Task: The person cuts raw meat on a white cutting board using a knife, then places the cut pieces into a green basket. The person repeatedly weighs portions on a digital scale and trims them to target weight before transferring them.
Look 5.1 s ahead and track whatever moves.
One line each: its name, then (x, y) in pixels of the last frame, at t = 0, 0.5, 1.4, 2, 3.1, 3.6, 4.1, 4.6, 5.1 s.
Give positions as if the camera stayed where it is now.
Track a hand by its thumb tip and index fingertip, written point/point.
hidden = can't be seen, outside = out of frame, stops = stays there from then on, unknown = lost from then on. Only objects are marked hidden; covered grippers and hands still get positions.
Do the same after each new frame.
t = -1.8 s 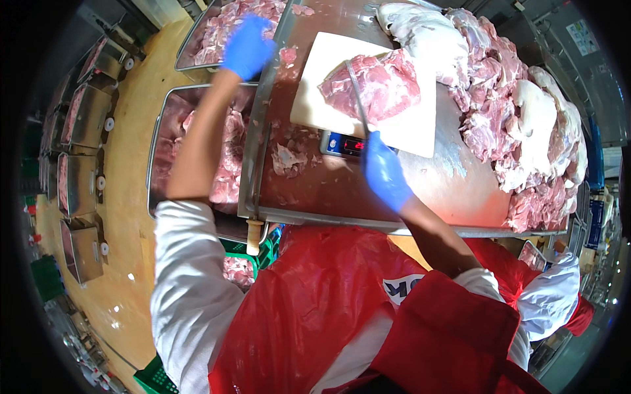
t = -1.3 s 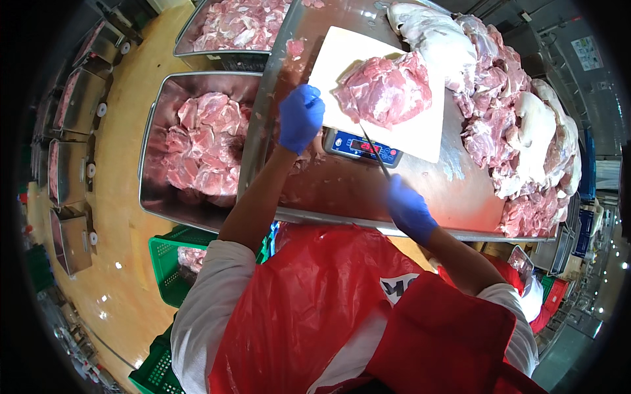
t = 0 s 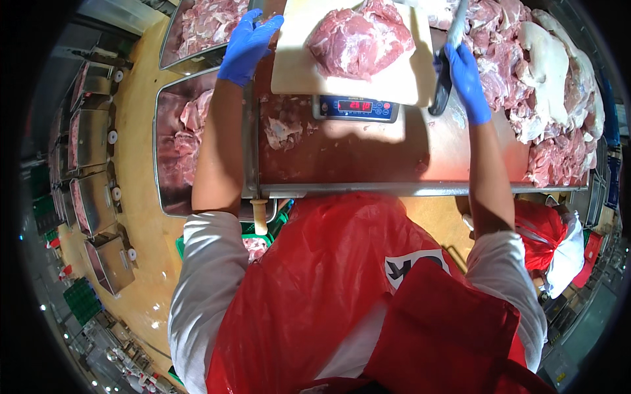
black-handled butcher knife: (453, 45) (403, 20) (408, 21) (435, 83) (365, 66) (394, 90) (318, 20) (392, 97) (333, 42)
rounded lean pork cut: (360, 41) (369, 41) (352, 34) (352, 32) (356, 30) (357, 26) (364, 21) (353, 28) (362, 28)
left hand: (282, 20)/(263, 13) (358, 16)/(349, 11) (328, 13)/(311, 4) (316, 33)/(302, 14) (332, 57)/(314, 41) (329, 55)/(312, 42) (327, 52)/(316, 42) (320, 54)/(310, 45) (317, 58)/(308, 50)
right hand: (446, 46)/(441, 51) (397, 17)/(390, 21) (410, 18)/(402, 22) (429, 93)/(424, 100) (379, 84)/(380, 79) (415, 112)/(420, 106) (347, 49)/(353, 44) (417, 122)/(418, 110) (343, 68)/(348, 64)

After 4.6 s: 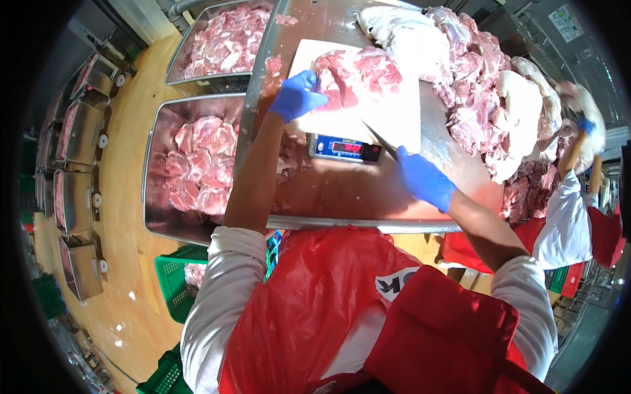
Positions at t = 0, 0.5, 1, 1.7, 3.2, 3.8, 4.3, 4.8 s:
black-handled butcher knife: (383, 141) (336, 87) (378, 134) (344, 70) (360, 110) (390, 163) (442, 146) (429, 104)
rounded lean pork cut: (357, 77) (364, 77) (364, 76) (370, 80) (391, 103) (388, 97) stops
thick pork offcut: hidden hidden hidden hidden (336, 127) (305, 156) (214, 28) hidden
left hand: (324, 97)/(317, 87) (320, 99)/(314, 91) (329, 86)/(331, 68) (334, 113)/(319, 90) (339, 137)/(324, 116) (303, 147)/(300, 143) (206, 27)/(208, 24) (342, 85)/(347, 66)
right hand: (402, 163)/(404, 153) (342, 112)/(346, 108) (385, 164)/(390, 158) (343, 100)/(352, 94) (369, 151)/(374, 139) (397, 189)/(403, 185) (435, 156)/(431, 161) (425, 106)/(420, 106)

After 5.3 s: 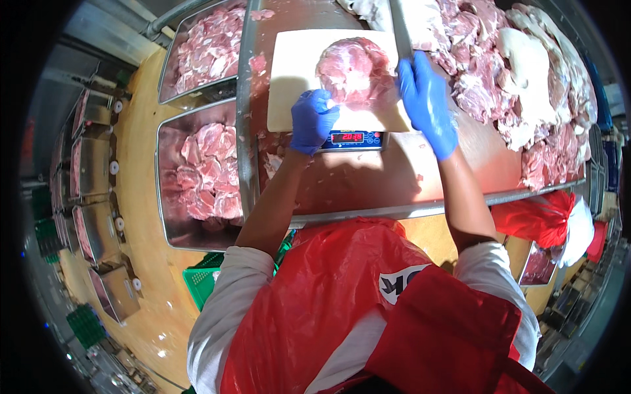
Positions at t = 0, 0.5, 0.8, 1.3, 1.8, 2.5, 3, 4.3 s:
black-handled butcher knife: (402, 44) (346, 95) (389, 134) (339, 98) (440, 131) (398, 137) (426, 98) (384, 57)
rounded lean pork cut: (354, 72) (361, 71) (363, 73) (363, 70) (361, 73) (362, 87) (355, 87) (347, 73)
small pork trimming: hidden hidden hidden (328, 102) (186, 39) hidden hidden hidden
left hand: (337, 106)/(330, 97) (338, 103)/(332, 102) (325, 105)/(321, 105) (332, 105)/(326, 107) (211, 43)/(208, 45) (331, 90)/(378, 63) (325, 88)/(380, 70) (330, 59)/(328, 37)
right hand: (399, 70)/(403, 73) (371, 121)/(372, 114) (416, 156)/(414, 145) (365, 123)/(367, 116) (436, 147)/(440, 149) (393, 117)/(386, 115) (420, 102)/(414, 103) (377, 52)/(370, 55)

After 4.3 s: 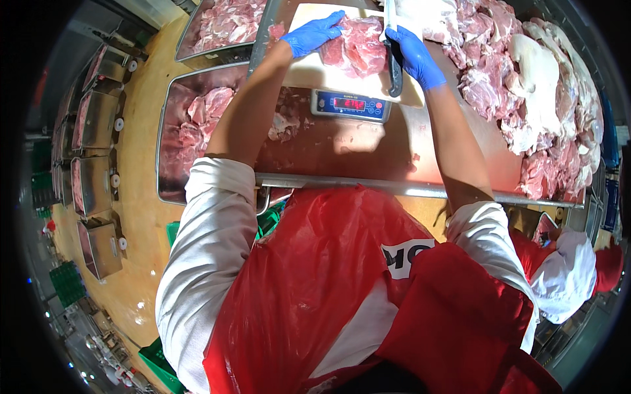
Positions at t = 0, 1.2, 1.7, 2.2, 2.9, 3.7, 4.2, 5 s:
black-handled butcher knife: (391, 34) (422, 46) (439, 36) (398, 49) (264, 92) (482, 191) (507, 190) (515, 158)
rounded lean pork cut: (355, 46) (363, 48) (363, 48) (366, 63) (181, 172) hidden hidden hidden
left hand: (341, 31)/(342, 13) outside outside/(286, 12) (338, 57)/(330, 41) (120, 216)/(119, 212) (484, 73)/(483, 62) (472, 72)/(471, 59) (543, 50)/(539, 43)
right hand: (385, 29)/(378, 32) (413, 29)/(407, 27) (437, 32)/(430, 34) (394, 43)/(386, 42) (258, 87)/(250, 91) (477, 194)/(473, 194) (502, 193)/(500, 194) (512, 163)/(507, 163)

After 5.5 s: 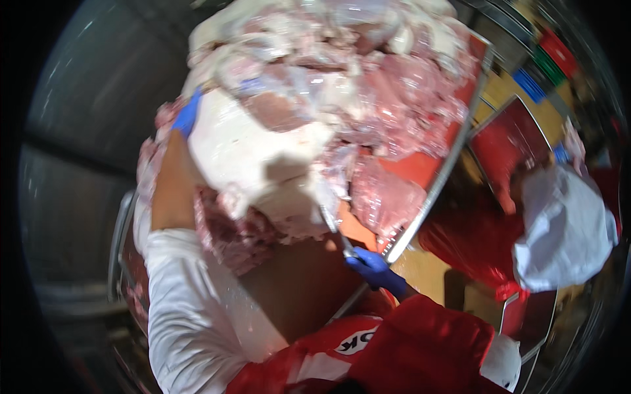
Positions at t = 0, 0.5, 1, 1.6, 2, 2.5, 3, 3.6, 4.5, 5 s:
black-handled butcher knife: (338, 236) (333, 265) (316, 296) (335, 316) (347, 307) (371, 256) (365, 240) (322, 293) (363, 306) (394, 257)
large fat-covered pork slab: hidden hidden (344, 193) (341, 223) (336, 240) (332, 247) (339, 238) (301, 286) (307, 274) (335, 261)
left hand: (211, 85)/(215, 87) (211, 111)/(202, 105) (173, 231)/(207, 224) (285, 238)/(290, 203) (293, 285)/(298, 275) (300, 251)/(290, 227) (311, 252)/(315, 237) (262, 300)/(259, 272) (331, 312)/(329, 301) (348, 320)/(355, 309)
right hand: (350, 256)/(353, 260) (341, 284)/(339, 282) (328, 313)/(330, 310) (341, 333)/(349, 329) (353, 326)/(354, 325) (365, 270)/(368, 267) (361, 253)/(358, 255) (326, 319)/(324, 322) (372, 287)/(363, 281) (391, 271)/(386, 258)

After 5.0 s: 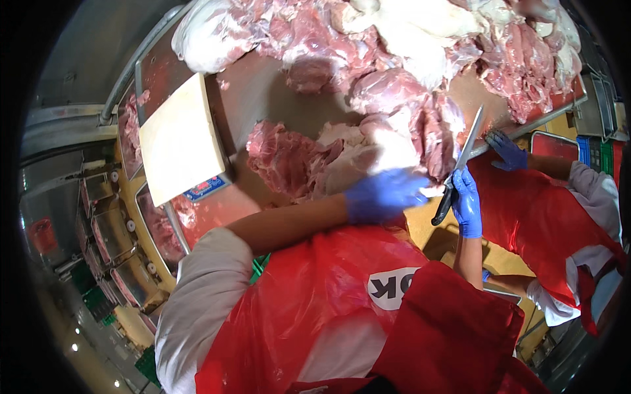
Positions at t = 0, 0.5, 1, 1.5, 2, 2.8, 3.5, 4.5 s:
black-handled butcher knife: (461, 163) (441, 159) (434, 182) (409, 186) (435, 147) (445, 136) (439, 150) (307, 168)
large fat-covered pork slab: (392, 138) (375, 138) (358, 159) (360, 168) (390, 140) (374, 139) stops
flat oblong pork cut: (281, 158) (281, 158) (281, 158) (281, 158) (281, 158) (256, 132) (284, 141) (274, 196)
left hand: (405, 196)/(422, 186) (332, 169)/(327, 138) (317, 208)/(319, 202) (324, 203)/(295, 179) (356, 140)/(337, 109) (305, 159)/(307, 137) (273, 166)/(269, 167) (259, 200)/(253, 160)
right hand: (453, 173)/(451, 159) (427, 170)/(430, 156) (428, 186)/(427, 176) (401, 196)/(398, 196) (425, 156)/(420, 155) (447, 131)/(440, 132) (434, 157)/(430, 158) (306, 170)/(304, 166)

